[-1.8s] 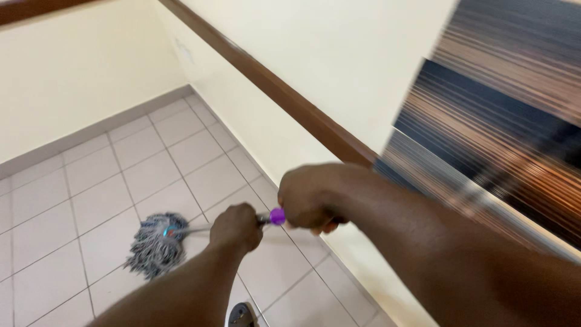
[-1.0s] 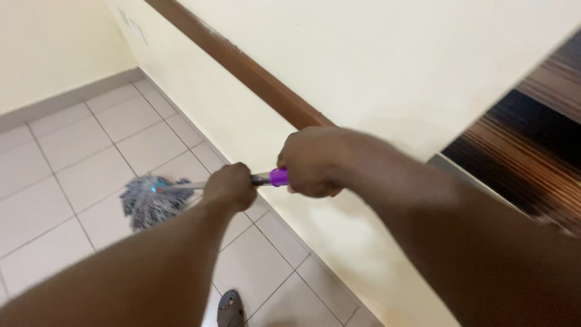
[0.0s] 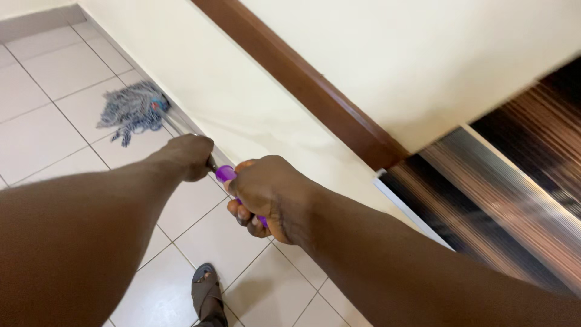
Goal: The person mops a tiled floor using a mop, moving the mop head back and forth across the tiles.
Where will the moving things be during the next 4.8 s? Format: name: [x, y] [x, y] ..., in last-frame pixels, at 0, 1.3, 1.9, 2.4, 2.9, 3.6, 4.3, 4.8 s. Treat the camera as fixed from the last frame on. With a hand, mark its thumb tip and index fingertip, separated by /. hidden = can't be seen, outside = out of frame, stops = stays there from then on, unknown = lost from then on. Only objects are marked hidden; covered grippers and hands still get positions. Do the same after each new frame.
string mop with purple grip: [180, 130] [142, 151] [29, 232] [63, 238] [263, 113] [99, 157] [150, 127] [154, 128]
left hand: [207, 167]/[201, 161] [183, 180]/[186, 170] [111, 231]/[109, 227] [148, 222]/[140, 223] [225, 150]/[213, 151] [170, 169]/[168, 168] [213, 143]/[210, 142] [208, 142]/[200, 134]
right hand: [233, 184]/[229, 188] [189, 225]/[196, 218] [162, 255]/[149, 228] [202, 216]/[205, 213] [314, 88]/[325, 93] [215, 166]/[221, 166] [227, 140]/[265, 149] [216, 144]/[240, 157]

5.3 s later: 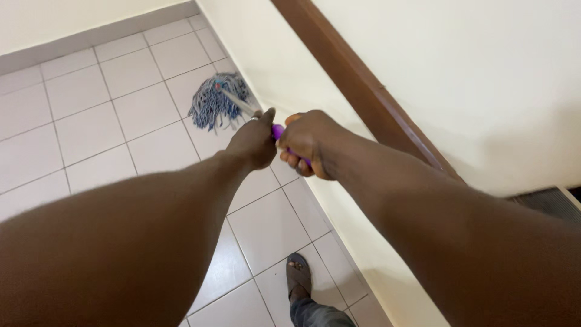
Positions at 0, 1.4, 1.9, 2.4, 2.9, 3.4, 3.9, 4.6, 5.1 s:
string mop with purple grip: [250, 111] [262, 92] [266, 116] [241, 141] [193, 156] [113, 220] [130, 240] [197, 155] [144, 229]
left hand: [270, 136]/[267, 107] [291, 128]/[293, 124] [286, 152]/[287, 147] [273, 170]/[272, 160] [235, 188]/[230, 180] [190, 239]/[175, 231] [187, 240]/[183, 240] [252, 153]/[244, 156] [199, 232]/[196, 231]
right hand: [283, 140]/[281, 142] [304, 145]/[311, 149] [294, 159]/[300, 164] [284, 199]/[285, 194] [263, 217]/[255, 194] [230, 252]/[215, 242] [255, 234]/[235, 222] [303, 139]/[292, 130] [244, 241]/[238, 228]

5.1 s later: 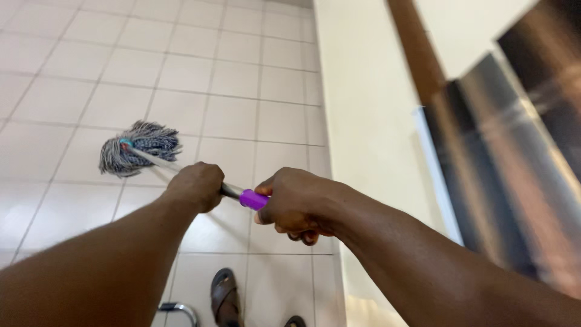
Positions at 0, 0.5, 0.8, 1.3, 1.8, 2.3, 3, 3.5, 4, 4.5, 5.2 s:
string mop with purple grip: [174, 167] [40, 241] [84, 265] [250, 182] [313, 154] [337, 195] [443, 287] [409, 295] [269, 247] [153, 255] [344, 249]
left hand: [216, 193]/[213, 191] [116, 250]/[109, 250] [157, 248]/[153, 250] [299, 191]/[295, 192] [348, 177]/[346, 173] [343, 231]/[350, 215] [420, 301]/[417, 286] [418, 322]/[399, 313] [294, 284]/[291, 273] [215, 259]/[204, 254] [360, 251]/[352, 246]
right hand: [256, 219]/[254, 204] [151, 267]/[147, 250] [211, 247]/[199, 232] [380, 203]/[379, 187] [409, 232]/[417, 220] [355, 278]/[366, 290] outside outside outside outside/[270, 303] outside

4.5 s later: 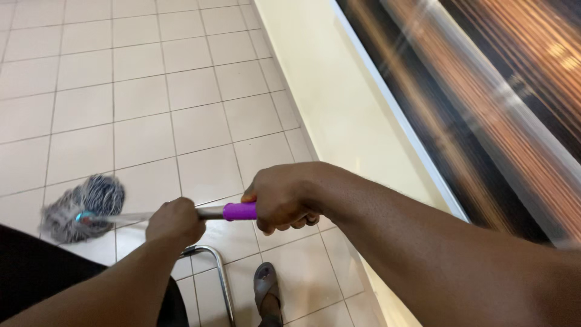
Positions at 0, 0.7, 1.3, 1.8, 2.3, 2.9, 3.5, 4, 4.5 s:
string mop with purple grip: [143, 217] [301, 164] [517, 168] [399, 164] [292, 150] [266, 142] [258, 131] [291, 127] [366, 147]
left hand: [204, 222]/[193, 222] [325, 177]/[319, 176] [454, 174]/[443, 172] [360, 178]/[345, 173] [310, 180]/[303, 163] [291, 170]/[286, 163] [271, 160]/[272, 154] [289, 165]/[293, 157] [357, 165]/[354, 170]
right hand: [273, 232]/[251, 221] [454, 203]/[441, 189] outside [537, 206]/[558, 227] [354, 212]/[355, 214] [296, 174]/[304, 172] [293, 176]/[301, 178] [313, 183]/[316, 187] [392, 181]/[402, 179]

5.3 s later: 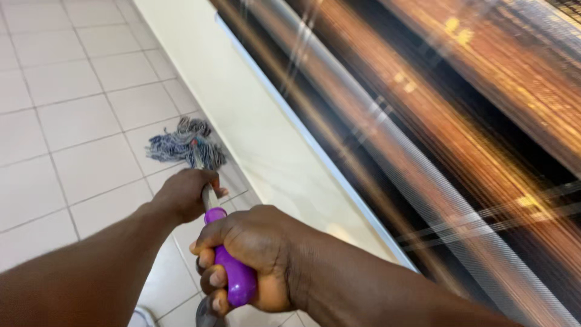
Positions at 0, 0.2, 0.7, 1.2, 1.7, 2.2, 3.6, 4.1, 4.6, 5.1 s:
string mop with purple grip: [201, 168] [172, 178] [57, 225] [115, 240] [259, 217] [268, 206] [282, 129] outside outside outside
left hand: [225, 195]/[211, 195] [203, 205]/[189, 203] [119, 244]/[112, 240] [180, 229]/[175, 229] [293, 207]/[288, 211] [254, 213]/[244, 215] [277, 187]/[280, 194] outside outside outside
right hand: [194, 248]/[207, 257] [179, 263]/[190, 267] [136, 264]/[151, 269] [241, 218]/[243, 216] [393, 217]/[398, 213] [353, 192]/[343, 181] outside/[310, 250] unknown

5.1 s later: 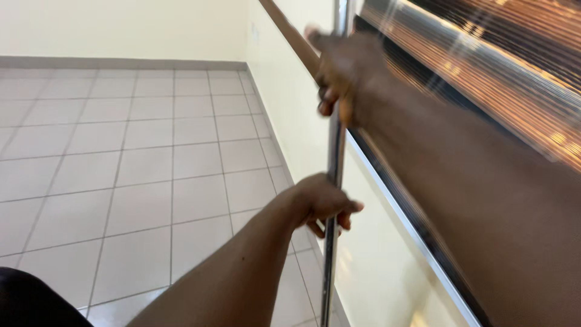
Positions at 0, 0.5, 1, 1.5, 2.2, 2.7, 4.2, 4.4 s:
string mop with purple grip: [335, 163] [288, 48] [260, 71] [272, 86] [279, 90] [329, 115] [230, 100] [225, 103]
left hand: [361, 206]/[347, 221] [298, 76]/[282, 79] [263, 82]/[266, 91] [274, 98]/[274, 108] [299, 115]/[289, 122] [352, 162]/[341, 173] [228, 116]/[220, 121] [220, 124]/[216, 128]
right hand: [311, 34]/[317, 61] outside [238, 58]/[252, 73] [252, 72]/[264, 84] [258, 37]/[266, 45] [303, 15]/[309, 31] [239, 62]/[243, 74] [233, 64]/[240, 76]

